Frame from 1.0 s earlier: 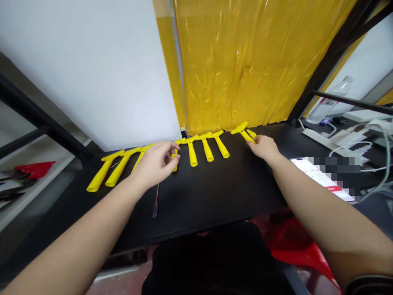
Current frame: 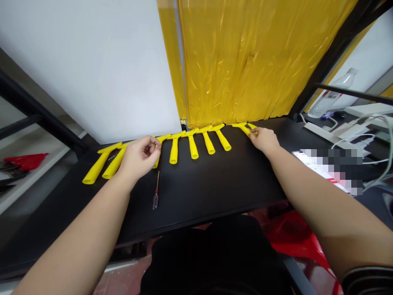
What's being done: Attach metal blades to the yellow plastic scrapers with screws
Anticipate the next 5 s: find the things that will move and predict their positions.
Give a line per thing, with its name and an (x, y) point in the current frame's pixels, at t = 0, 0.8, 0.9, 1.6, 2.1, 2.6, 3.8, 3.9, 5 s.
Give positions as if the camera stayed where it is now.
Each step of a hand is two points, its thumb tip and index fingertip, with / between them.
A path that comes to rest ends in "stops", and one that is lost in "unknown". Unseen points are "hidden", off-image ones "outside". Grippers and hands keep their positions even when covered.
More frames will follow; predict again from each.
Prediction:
yellow plastic scraper: (222, 138) (222, 138) (222, 138) (231, 135) (179, 142) (142, 141) (191, 179) stops
small screwdriver: (156, 194) (156, 194) (156, 194) (156, 194) (156, 194) (157, 184) (209, 146) (208, 150) (202, 154)
metal scraper blade: hidden hidden hidden hidden (163, 121) (137, 108) (208, 177) (209, 177) (211, 177)
left hand: (159, 151)/(159, 148) (160, 152)/(160, 149) (160, 152)/(160, 150) (167, 158)/(167, 158) (180, 150)/(182, 144) (141, 136)/(146, 132) (187, 184)/(195, 177) (188, 184)/(196, 177) (191, 186)/(196, 181)
right hand: (249, 135)/(251, 132) (251, 134)/(255, 129) (245, 136)/(244, 133) (227, 134)/(230, 135) (182, 157)/(186, 150) (153, 213)/(154, 199) (209, 135)/(211, 143) (204, 141)/(210, 150) (192, 151)/(206, 157)

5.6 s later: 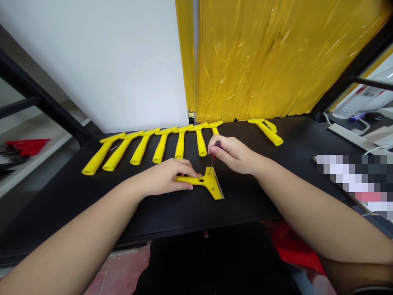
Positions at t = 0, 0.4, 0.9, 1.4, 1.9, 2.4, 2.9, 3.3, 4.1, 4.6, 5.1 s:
right hand: (210, 150)/(211, 155) (208, 150)/(215, 139) (213, 140)/(211, 139) (212, 133)/(214, 139) (213, 131)/(214, 140) (215, 127)/(212, 139) (213, 129)/(214, 139) (213, 130)/(212, 143) (211, 132)/(209, 144) (216, 132)/(209, 143) (217, 131)/(209, 141)

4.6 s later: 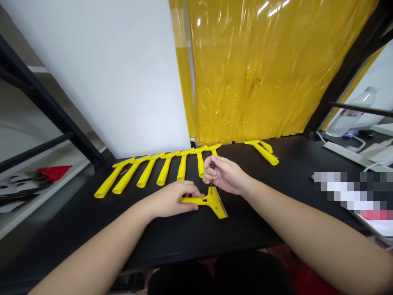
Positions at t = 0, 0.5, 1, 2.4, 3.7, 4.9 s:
yellow plastic scraper: (200, 201) (202, 199) (202, 199) (198, 193) stops
small screwdriver: (212, 173) (213, 172) (215, 171) (214, 183) (212, 178) (216, 180)
left hand: (198, 209)/(202, 202) (198, 207)/(202, 199) (200, 205)/(207, 197) (195, 200)/(208, 197) stops
right hand: (210, 156)/(206, 166) (212, 155)/(207, 164) (212, 151)/(209, 162) (215, 177)/(219, 177) (211, 165)/(208, 172) (212, 161)/(212, 176)

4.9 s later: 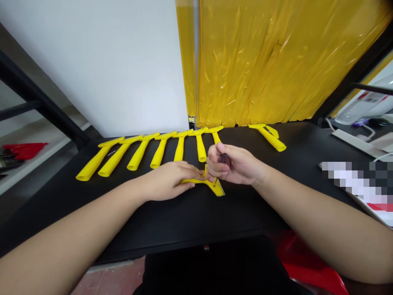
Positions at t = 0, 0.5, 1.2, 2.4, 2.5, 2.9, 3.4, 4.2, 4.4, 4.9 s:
yellow plastic scraper: (196, 180) (196, 180) (197, 180) (196, 180) (196, 180) (196, 180) (196, 175) (198, 178) (197, 178) (192, 170)
small screwdriver: (221, 165) (220, 164) (217, 163) (220, 165) (221, 164) (221, 164) (238, 144) (224, 157) (224, 159) (230, 156)
metal scraper blade: (222, 188) (221, 188) (221, 188) (221, 189) (221, 188) (222, 188) (225, 178) (222, 180) (224, 181) (235, 175)
left hand: (194, 185)/(208, 184) (194, 185)/(209, 183) (194, 186)/(209, 183) (194, 185)/(209, 183) (194, 186)/(209, 183) (194, 186)/(209, 183) (193, 180)/(205, 173) (195, 182)/(208, 180) (195, 182)/(208, 180) (191, 175)/(203, 167)
right hand: (218, 142)/(216, 160) (218, 141)/(214, 157) (218, 148)/(217, 152) (218, 142)/(213, 162) (221, 140)/(214, 158) (217, 141)/(217, 164) (229, 126)/(225, 141) (216, 166)/(211, 162) (216, 169)/(212, 165) (227, 165)/(222, 163)

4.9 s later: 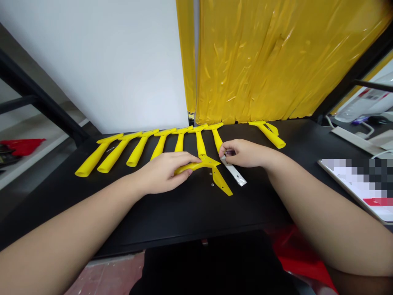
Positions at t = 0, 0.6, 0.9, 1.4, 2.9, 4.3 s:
yellow plastic scraper: (192, 166) (196, 176) (196, 177) (196, 178) (185, 167) (188, 168)
small screwdriver: (230, 153) (221, 152) (219, 155) (219, 160) (219, 174) (221, 160)
metal scraper blade: (234, 171) (242, 177) stops
left hand: (191, 171)/(202, 164) (192, 181)/(205, 178) (193, 181)/(206, 179) (194, 182)/(208, 182) (182, 173)/(185, 170) (188, 171)/(194, 167)
right hand: (226, 162)/(222, 160) (210, 164)/(208, 157) (208, 167)/(207, 157) (207, 173)/(204, 169) (216, 181)/(216, 181) (209, 165)/(209, 166)

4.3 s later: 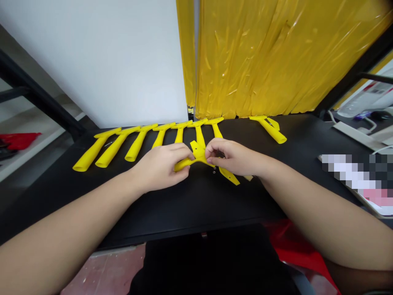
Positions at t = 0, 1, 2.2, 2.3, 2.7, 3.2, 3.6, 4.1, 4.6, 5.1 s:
yellow plastic scraper: (187, 162) (183, 170) (186, 172) stops
small screwdriver: (221, 155) (260, 145) hidden hidden hidden hidden hidden hidden hidden (265, 154)
metal scraper blade: (247, 176) (247, 176) (239, 169) (239, 169) (240, 167) (241, 165) (241, 166) (241, 165) (244, 160) (248, 162)
left hand: (187, 166)/(193, 162) (184, 177)/(188, 172) (189, 178)/(186, 173) (189, 177)/(186, 173) (188, 178)/(186, 173) stops
right hand: (208, 160)/(208, 161) (248, 144)/(240, 143) (237, 166)/(232, 160) (238, 166)/(231, 160) (238, 167)/(232, 159) (240, 166)/(232, 158) (241, 166)/(233, 156) (241, 167)/(232, 158) (242, 159)/(240, 157) (244, 160)/(243, 158)

